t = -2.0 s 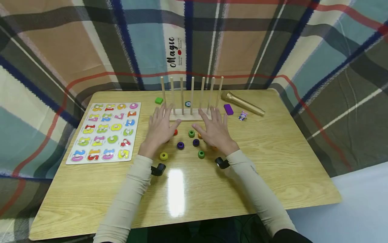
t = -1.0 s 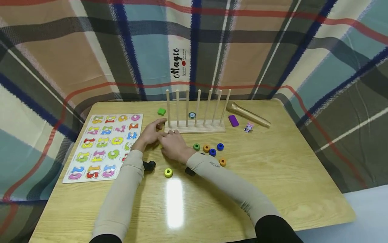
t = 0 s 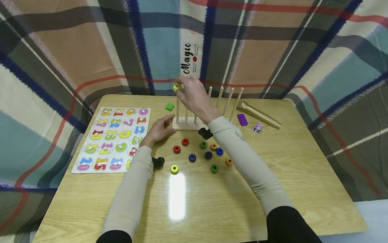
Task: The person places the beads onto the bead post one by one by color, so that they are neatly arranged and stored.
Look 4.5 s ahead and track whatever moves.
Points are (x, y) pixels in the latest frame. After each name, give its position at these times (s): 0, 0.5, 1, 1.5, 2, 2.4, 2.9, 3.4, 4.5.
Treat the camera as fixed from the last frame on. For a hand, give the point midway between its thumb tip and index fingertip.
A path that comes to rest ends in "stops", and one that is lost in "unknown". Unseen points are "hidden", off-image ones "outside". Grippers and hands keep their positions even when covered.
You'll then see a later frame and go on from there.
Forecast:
yellow bead: (178, 87) (178, 105) (178, 122) stops
yellow bead: (175, 169) (175, 169) (174, 170) (177, 116) (178, 85) (177, 87) (178, 118) stops
red bead: (186, 142) (186, 142) (186, 142) (186, 142) (186, 142) (186, 142) (186, 142) (184, 143) (189, 87)
right hand: (170, 86) (169, 127) (170, 172) (172, 116) (172, 85) (171, 86) (176, 127) (180, 143) (183, 85)

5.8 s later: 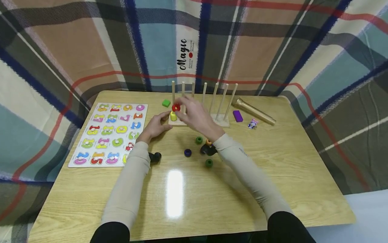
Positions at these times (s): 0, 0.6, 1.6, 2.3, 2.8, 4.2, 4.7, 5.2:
red bead: (176, 107) (183, 82) (182, 114) stops
dark purple bead: (188, 153) (188, 153) (188, 153) (186, 152) (195, 86) (191, 118) stops
dark purple bead: (203, 151) (203, 151) (203, 151) (203, 151) (203, 151) hidden (199, 148) (198, 85)
right hand: (171, 109) (176, 80) (178, 83) (180, 152) (187, 87) (196, 146) (196, 148) (192, 85)

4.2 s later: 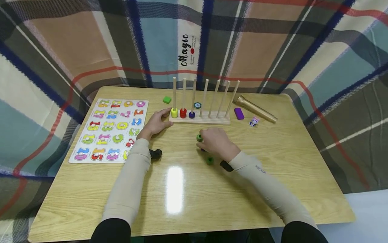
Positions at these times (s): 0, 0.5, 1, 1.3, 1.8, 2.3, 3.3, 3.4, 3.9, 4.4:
dark purple bead: hidden (200, 145) (199, 82) (196, 79) (192, 112) stops
green bead: (199, 138) (199, 138) (199, 138) (199, 138) (199, 138) (199, 136) (208, 81) (207, 81) (201, 116) (201, 116)
right hand: (197, 144) (197, 145) (194, 82) (190, 77) (190, 80) (192, 136) (200, 80) (200, 79) (200, 82) (202, 142)

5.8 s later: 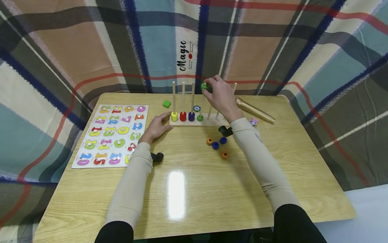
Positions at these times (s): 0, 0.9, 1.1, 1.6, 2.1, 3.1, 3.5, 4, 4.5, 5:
green bead: (205, 86) (200, 115) stops
orange bead: (210, 142) (210, 139) (209, 137) (216, 87) (217, 83) (209, 118) stops
orange bead: (224, 155) (224, 155) (224, 155) (224, 155) (224, 155) (224, 150) (224, 148) (217, 87) (217, 82) (210, 114)
right hand: (199, 86) (205, 139) (204, 138) (211, 87) (210, 83) (217, 146) (218, 147) (212, 87) (210, 83) (211, 87)

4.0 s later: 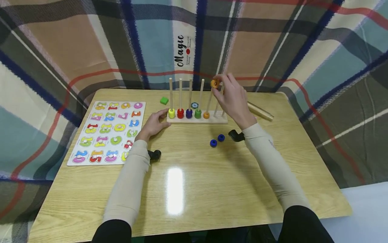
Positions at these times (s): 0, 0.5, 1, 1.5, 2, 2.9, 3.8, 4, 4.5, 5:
orange bead: (215, 84) (215, 79) (207, 112) stops
blue bead: (213, 143) (213, 143) (213, 143) (213, 142) (221, 106) (224, 81) (214, 115) stops
blue bead: (221, 138) (221, 138) (221, 138) (221, 138) (221, 138) (221, 138) (221, 139) (220, 143) (227, 89) (225, 81)
right hand: (209, 84) (208, 80) (209, 84) (208, 140) (216, 107) (219, 81) (216, 141) (215, 144) (221, 91) (219, 80)

